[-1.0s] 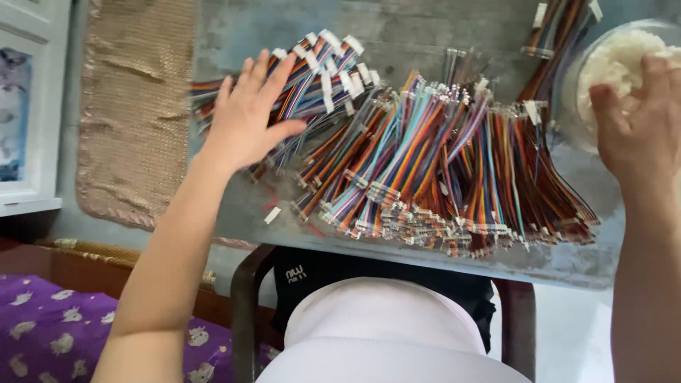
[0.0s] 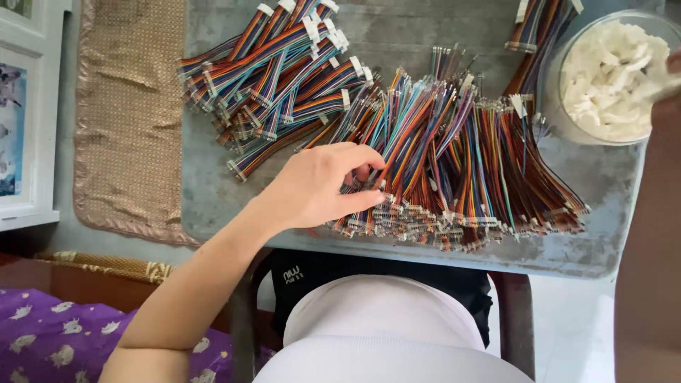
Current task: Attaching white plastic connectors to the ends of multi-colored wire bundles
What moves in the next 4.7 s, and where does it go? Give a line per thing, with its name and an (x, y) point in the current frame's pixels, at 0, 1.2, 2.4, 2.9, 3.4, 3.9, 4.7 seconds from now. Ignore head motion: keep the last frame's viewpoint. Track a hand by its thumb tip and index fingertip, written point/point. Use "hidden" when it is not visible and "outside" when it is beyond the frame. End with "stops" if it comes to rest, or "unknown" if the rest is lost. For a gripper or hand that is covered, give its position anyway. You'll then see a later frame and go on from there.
multi-colored wire bundle: (408, 144) (408, 107) (382, 198) (393, 221) (391, 216) (383, 221) (380, 217)
left hand: (380, 199)/(381, 172) (418, 194)/(429, 173) (400, 155)/(419, 140) (433, 197)/(406, 216) (431, 191)/(406, 211) (422, 191)/(382, 210) (416, 186)/(392, 211)
right hand: (679, 50)/(672, 59) (407, 204)/(417, 229) (449, 196)/(419, 190) (440, 158)/(415, 169) (452, 155)/(455, 203) (447, 157)/(407, 159) (435, 160)/(406, 164)

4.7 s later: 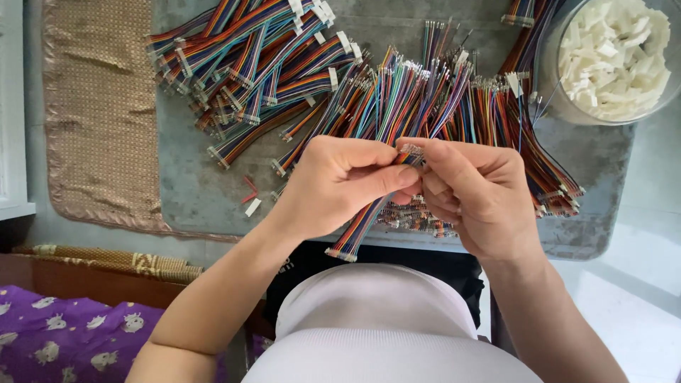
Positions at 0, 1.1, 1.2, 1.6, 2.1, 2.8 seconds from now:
multi-colored wire bundle: (375, 206) (371, 206) (375, 206) (372, 197) (384, 195) (370, 181)
handful of white plastic connectors: hidden hidden hidden hidden (445, 153) (443, 173)
left hand: (414, 174)/(388, 201) (415, 176)/(392, 200) (417, 175)/(417, 190) (414, 168)/(419, 180) (420, 177)/(422, 190) (397, 185)/(411, 178)
right hand: (434, 145)/(403, 150) (427, 150)/(399, 141) (426, 144)/(404, 143) (428, 139)/(399, 144) (453, 133)/(429, 103) (416, 171)/(406, 159)

